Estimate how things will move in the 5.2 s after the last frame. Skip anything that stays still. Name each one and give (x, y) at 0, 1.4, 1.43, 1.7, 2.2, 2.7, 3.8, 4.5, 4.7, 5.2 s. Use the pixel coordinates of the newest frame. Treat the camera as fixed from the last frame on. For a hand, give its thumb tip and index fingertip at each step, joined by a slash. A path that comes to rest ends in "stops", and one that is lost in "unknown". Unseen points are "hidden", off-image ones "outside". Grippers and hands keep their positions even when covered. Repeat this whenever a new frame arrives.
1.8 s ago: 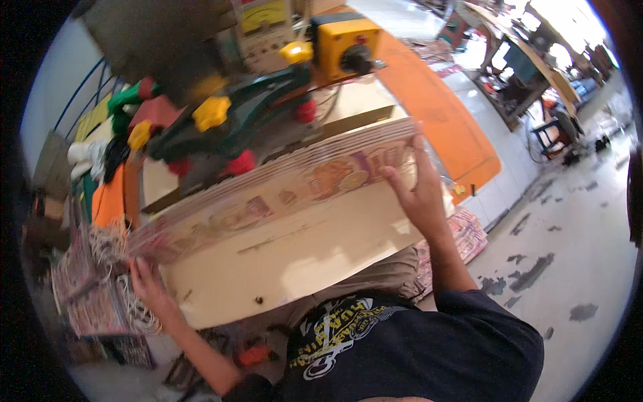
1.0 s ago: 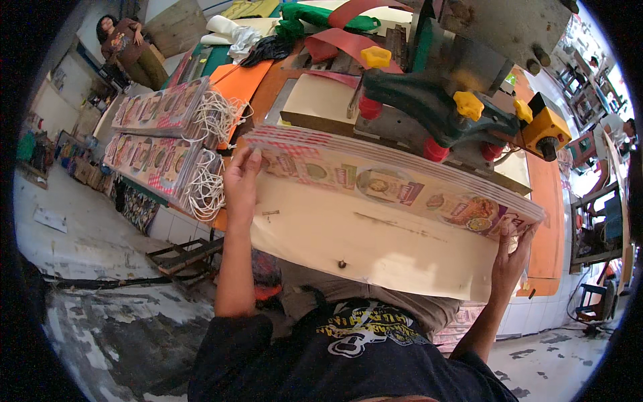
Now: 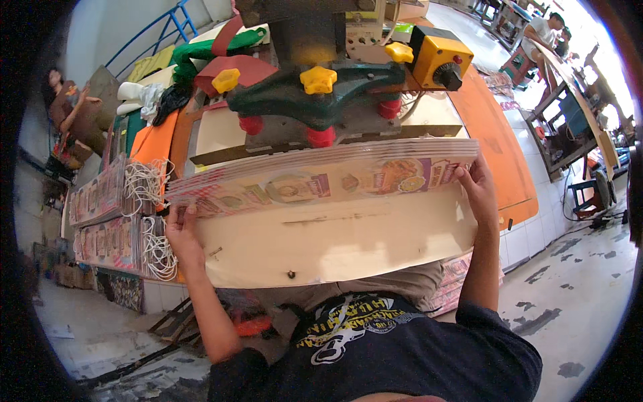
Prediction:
left hand: (191, 206)/(185, 196) (193, 208)/(187, 198) (195, 207)/(188, 197) (187, 212)/(181, 201) (177, 212)/(176, 203) (175, 218)/(173, 206) (167, 219)/(173, 203) (166, 220)/(167, 210) (169, 215)/(171, 210) (173, 213)/(173, 210)
right hand: (458, 167)/(460, 144) (462, 170)/(464, 152) (464, 170)/(466, 151) (468, 165)/(471, 150) (465, 168)/(471, 150) (462, 173)/(478, 144) (447, 176)/(470, 142) (446, 172)/(456, 155) (447, 172)/(457, 154) (453, 168)/(468, 149)

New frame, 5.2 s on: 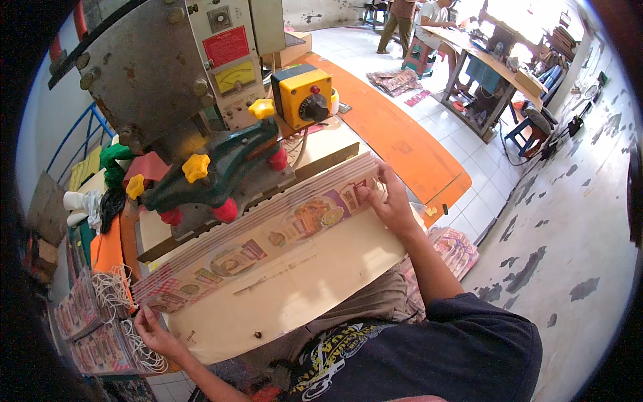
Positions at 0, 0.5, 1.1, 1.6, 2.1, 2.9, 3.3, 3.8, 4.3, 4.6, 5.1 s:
right hand: (362, 189)/(372, 165) (374, 179)/(382, 172) (378, 182)/(387, 177) (376, 185)/(383, 163) (381, 184)/(383, 168) (384, 186)/(384, 162) (383, 188)/(381, 166) (377, 186)/(376, 161) (381, 185)/(379, 162) (371, 192)/(377, 157) (362, 199)/(373, 155)

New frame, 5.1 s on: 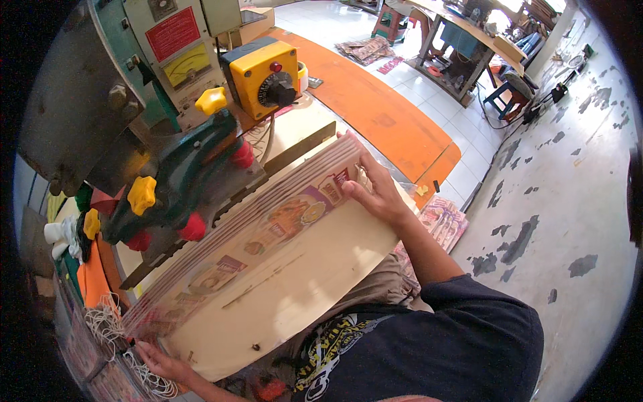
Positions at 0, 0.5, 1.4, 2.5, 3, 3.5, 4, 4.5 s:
left hand: (141, 347)/(136, 339) (148, 345)/(140, 337) (148, 340)/(136, 334) (162, 328)/(147, 323) (155, 328)/(146, 324) (138, 351)/(133, 339) stops
right hand: (345, 188)/(353, 134) (350, 166)/(357, 131) (353, 175)/(358, 134) (341, 186)/(347, 160) (343, 180)/(346, 162) (360, 166)/(367, 148) (362, 168)/(365, 149) (365, 171)/(367, 154)

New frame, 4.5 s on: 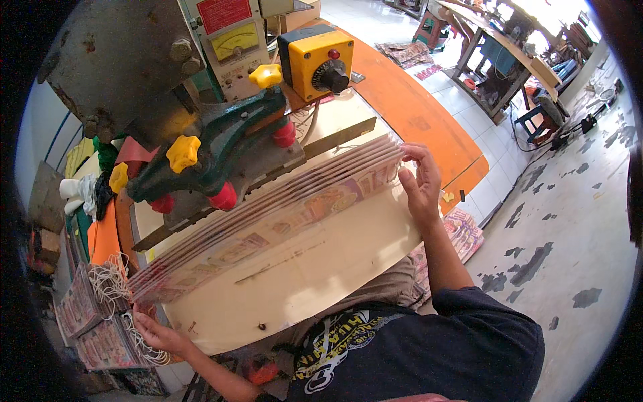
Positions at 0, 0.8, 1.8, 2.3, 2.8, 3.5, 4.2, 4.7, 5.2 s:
left hand: (137, 316)/(133, 304) (139, 317)/(133, 304) (139, 317)/(132, 303) (139, 316)/(132, 300) (140, 316)/(132, 300) (145, 306)/(138, 299) (143, 308)/(138, 301) (139, 315)/(136, 303) (137, 315)/(135, 303)
right hand: (400, 169)/(403, 153) (403, 170)/(398, 145) (402, 172)/(400, 152) (399, 172)/(397, 151) (390, 174)/(393, 141) (380, 175)/(382, 149) (376, 174)/(378, 161) (389, 167)/(402, 150) (392, 166)/(401, 153)

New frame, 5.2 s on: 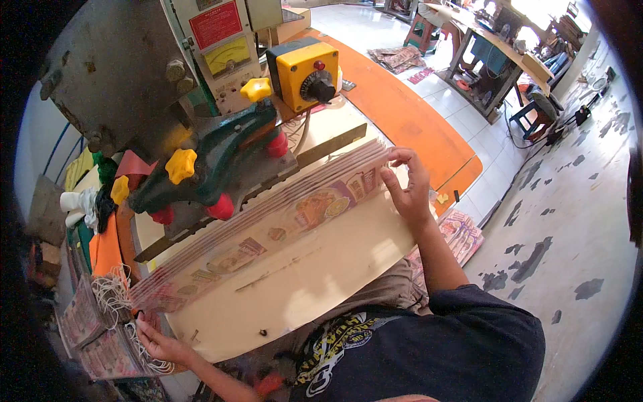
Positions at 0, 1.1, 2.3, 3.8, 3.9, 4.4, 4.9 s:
left hand: (140, 325)/(138, 313) (139, 326)/(134, 316) (142, 325)/(138, 316) (145, 321)/(139, 313) (145, 321)/(139, 312) (148, 314)/(143, 308) (154, 309)/(147, 304)
right hand: (383, 171)/(392, 158) (386, 172)/(396, 167) (391, 175)/(395, 161) (395, 177)/(390, 154) (393, 177)/(389, 151) (375, 175)/(371, 161) (368, 184)/(373, 166)

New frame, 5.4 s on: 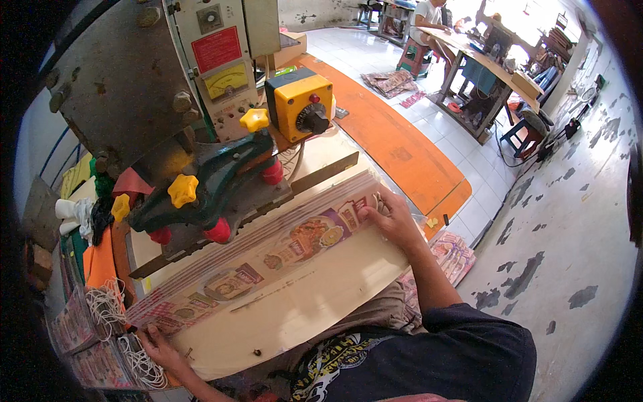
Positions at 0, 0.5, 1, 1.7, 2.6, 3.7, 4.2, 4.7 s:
right hand: (362, 211)/(367, 194) (363, 214)/(368, 193) (363, 220)/(372, 201) (360, 213)/(368, 196) (367, 202)/(375, 171) (372, 201)/(384, 178) (375, 196)/(382, 173) (364, 205)/(372, 173)

